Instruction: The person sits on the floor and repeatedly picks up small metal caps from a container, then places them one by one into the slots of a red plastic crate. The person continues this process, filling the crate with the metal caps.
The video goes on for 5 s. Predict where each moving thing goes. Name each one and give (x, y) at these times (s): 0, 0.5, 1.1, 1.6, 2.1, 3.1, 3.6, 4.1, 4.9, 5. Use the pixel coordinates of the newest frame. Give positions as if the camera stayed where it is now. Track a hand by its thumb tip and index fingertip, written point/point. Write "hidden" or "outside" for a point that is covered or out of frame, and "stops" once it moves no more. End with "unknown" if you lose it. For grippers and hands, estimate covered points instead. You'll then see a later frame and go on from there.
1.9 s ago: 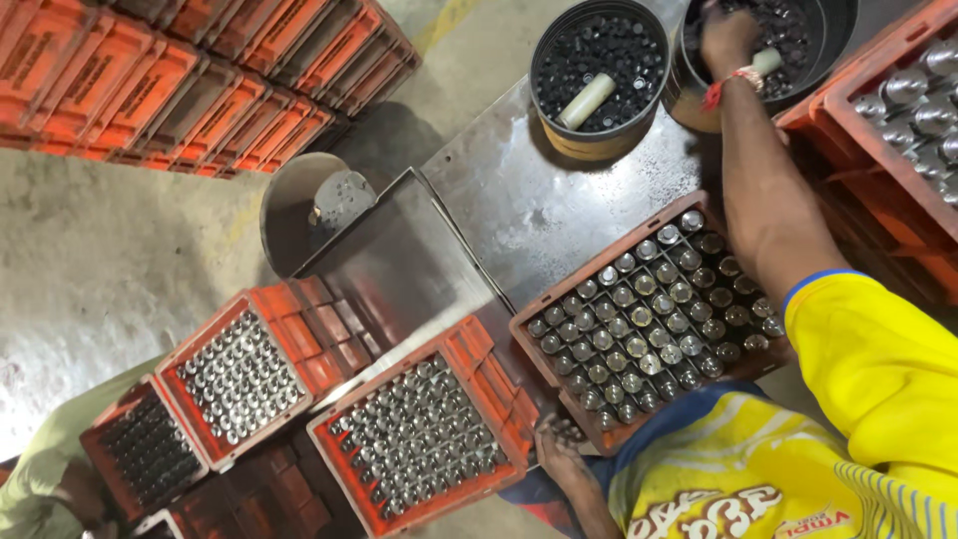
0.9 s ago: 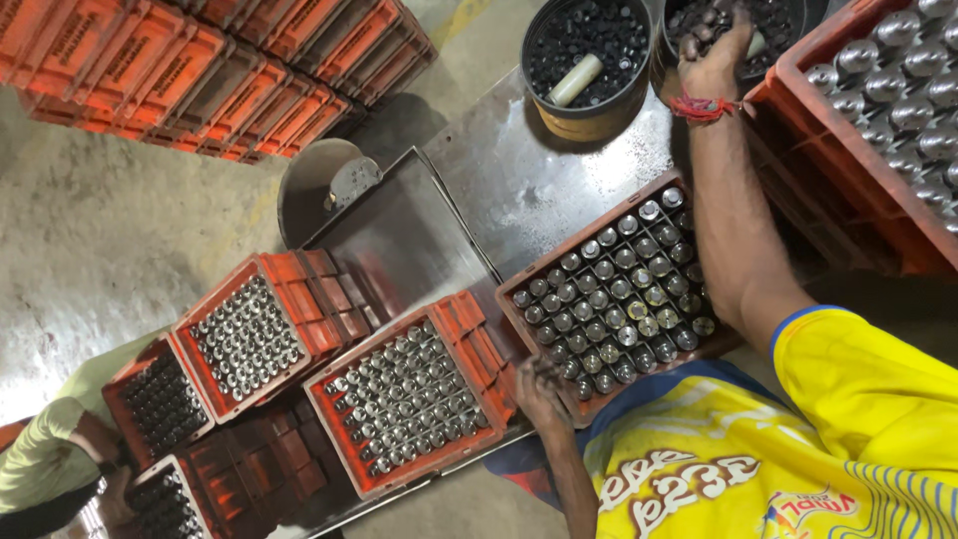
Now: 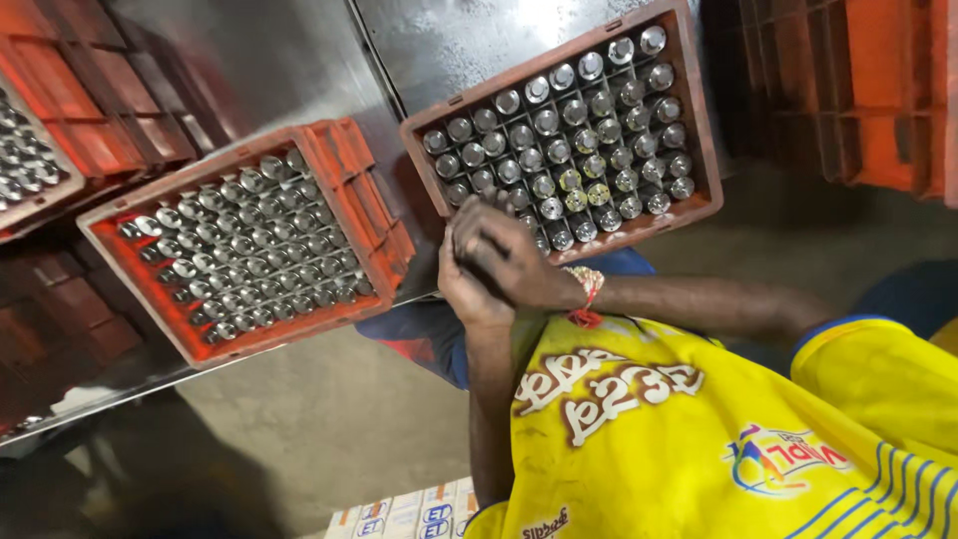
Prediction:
handful of small dark metal caps: (476, 247) (483, 248) (475, 259) (472, 254) (504, 246) (499, 239) (517, 242) (536, 248) (480, 238) (483, 235)
left hand: (447, 224)/(471, 200) (457, 242)/(481, 227) (448, 249)/(465, 233) (447, 244)/(464, 228) (476, 227)/(501, 206) (480, 222)/(502, 211) (500, 217)/(525, 200) (522, 221)/(556, 207) (470, 213)/(498, 211) (473, 211)/(503, 207)
right hand: (468, 243)/(469, 250) (458, 314)/(452, 300) (674, 174)/(655, 167) (700, 177)/(681, 146) (568, 225)/(573, 211) (668, 187)/(663, 170) (548, 229)/(547, 212) (574, 235)/(574, 214) (622, 203)/(630, 199) (610, 204)/(617, 200)

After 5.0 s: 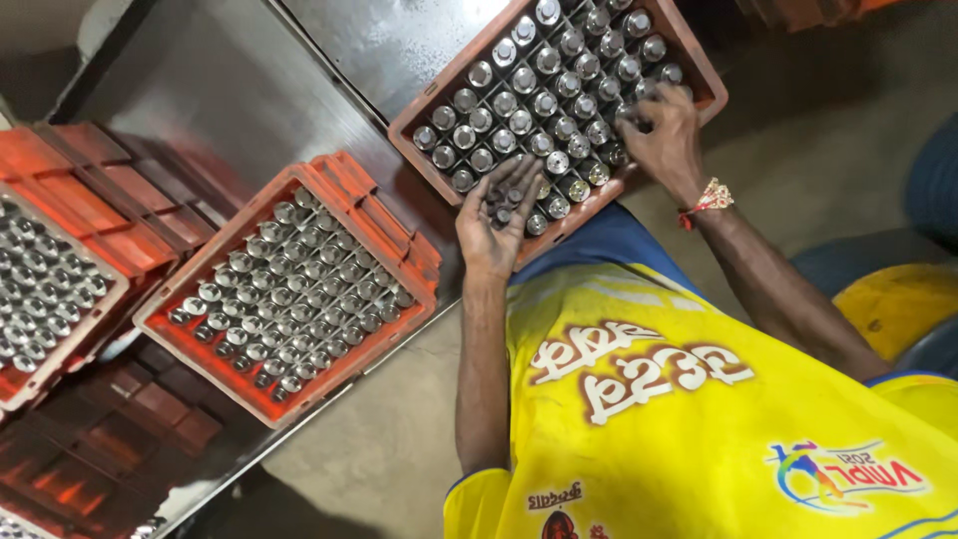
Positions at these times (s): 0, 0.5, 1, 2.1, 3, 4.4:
handful of small dark metal caps: (504, 202) (526, 186) (515, 188) (515, 191) (504, 194) (512, 198)
left hand: (487, 183)/(515, 168) (512, 165)/(540, 152) (501, 164)/(525, 158) (504, 167)/(533, 156) (495, 169)/(522, 155) (506, 173)/(527, 156)
right hand: (618, 126)/(623, 119) (579, 165)/(582, 153) (603, 163)/(603, 146) (585, 151)/(586, 140) (564, 169)/(567, 158) (537, 196)/(530, 176)

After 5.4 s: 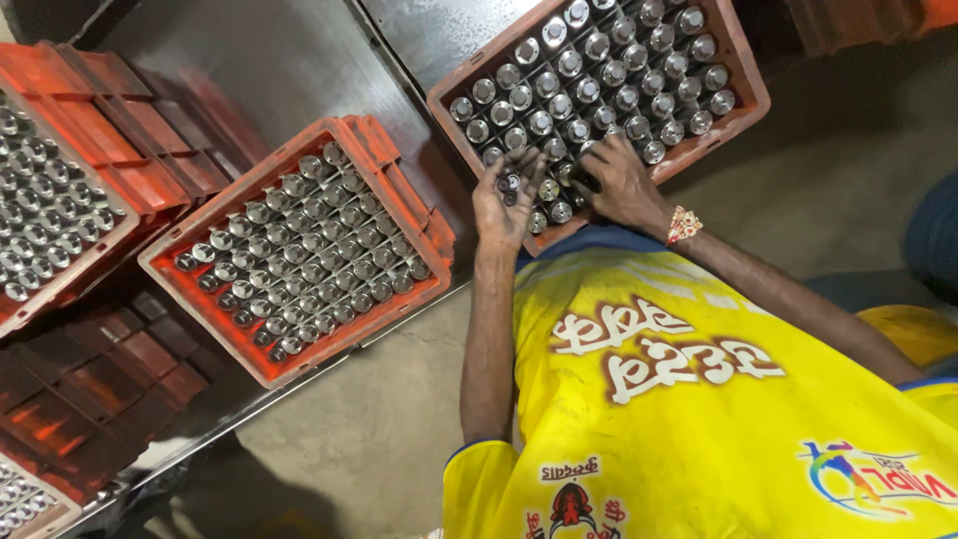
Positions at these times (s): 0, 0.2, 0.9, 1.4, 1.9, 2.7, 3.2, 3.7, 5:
handful of small dark metal caps: (510, 186) (509, 185) (526, 180) (517, 180) (498, 202) (503, 195) (477, 208) (496, 206) (502, 203)
left hand: (498, 159)/(521, 151) (495, 159)/(518, 152) (513, 153)/(543, 140) (503, 157)/(535, 142) (481, 180)/(507, 163) (480, 178)/(503, 156) (463, 190)/(484, 166) (469, 185)/(496, 165) (481, 181)/(502, 162)
right hand: (577, 187)/(583, 169) (589, 206)/(576, 183) (557, 171)/(552, 152) (560, 167)/(563, 151) (576, 200)/(561, 179) (525, 203)/(523, 185) (570, 225)/(546, 205) (509, 196)/(505, 186) (510, 208)/(498, 195)

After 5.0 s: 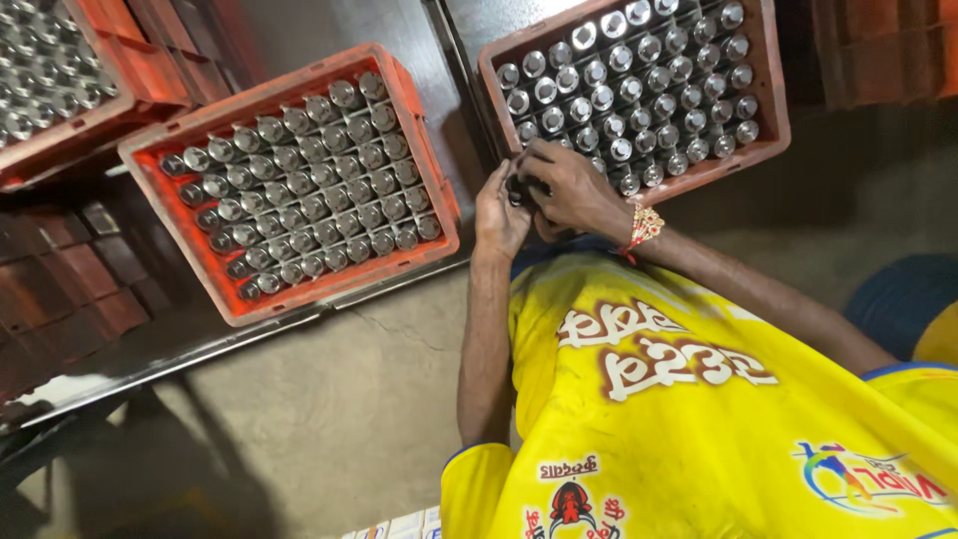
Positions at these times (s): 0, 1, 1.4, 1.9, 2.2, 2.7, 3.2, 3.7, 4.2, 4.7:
handful of small dark metal caps: (516, 189) (509, 188) (532, 198) (531, 195) (530, 194) (540, 203) (543, 201) (534, 201) (528, 198) (526, 198)
left hand: (501, 161)/(525, 148) (502, 166)/(533, 154) (510, 164)/(536, 157) (518, 161)/(556, 159) (516, 161)/(552, 160) (532, 163)/(573, 161) (539, 164)/(578, 167) (530, 162)/(565, 162) (523, 161)/(558, 159) (522, 162)/(556, 160)
right hand: (529, 189)/(521, 173) (565, 185)/(567, 164) (545, 191)/(537, 180) (617, 197)/(607, 184) (610, 186)/(611, 173) (568, 199)/(555, 179) (629, 185)/(634, 173) (620, 207)/(629, 193) (624, 197)/(622, 179) (634, 195)/(623, 182)

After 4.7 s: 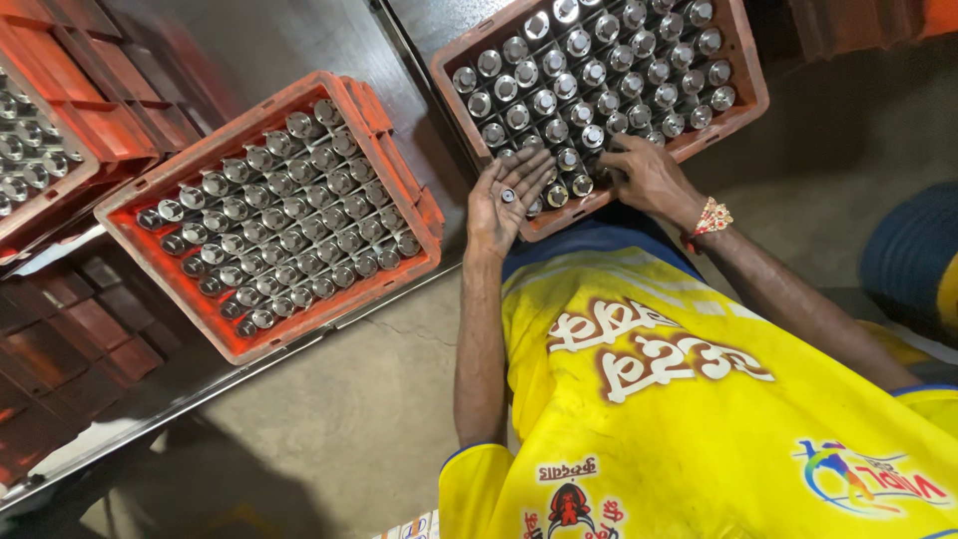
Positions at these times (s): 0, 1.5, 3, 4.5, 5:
left hand: (496, 159)/(531, 152) (488, 164)/(502, 173) (527, 164)/(552, 159) (499, 119)/(499, 116) (486, 87)/(491, 92)
right hand: (615, 175)/(602, 164) (603, 162)/(608, 153) (643, 160)/(635, 150) unknown

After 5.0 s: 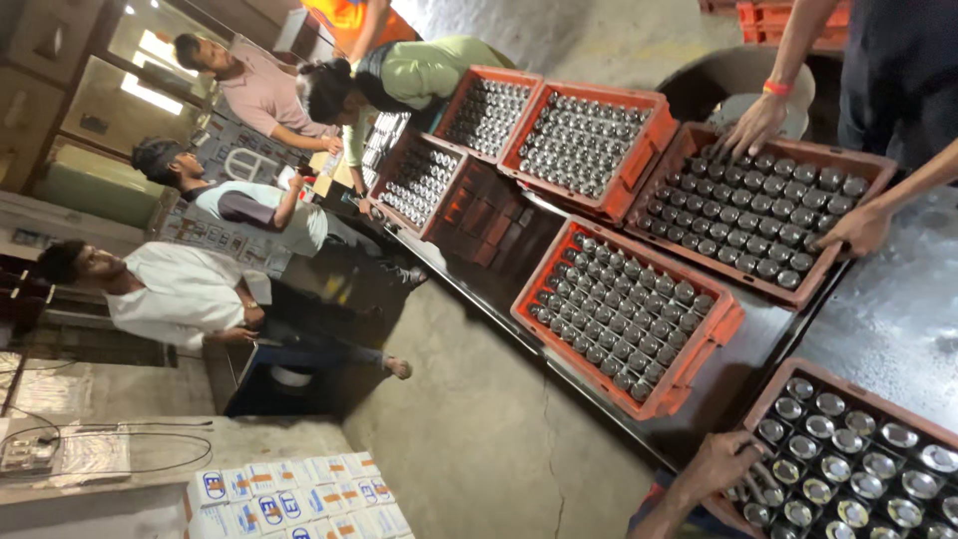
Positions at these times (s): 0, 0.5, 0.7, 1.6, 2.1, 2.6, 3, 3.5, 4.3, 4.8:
handful of small dark metal caps: hidden hidden hidden outside outside (815, 523) (800, 516) (814, 520) (813, 525) (818, 530)
left hand: (785, 431)/(786, 437) (838, 436)/(863, 434) (835, 481)/(866, 497) (842, 516)/outside (832, 512)/(867, 535) (807, 494)/(828, 517) (800, 487)/(816, 506) (812, 497)/(853, 527) (815, 506)/(842, 533) (817, 512)/outside

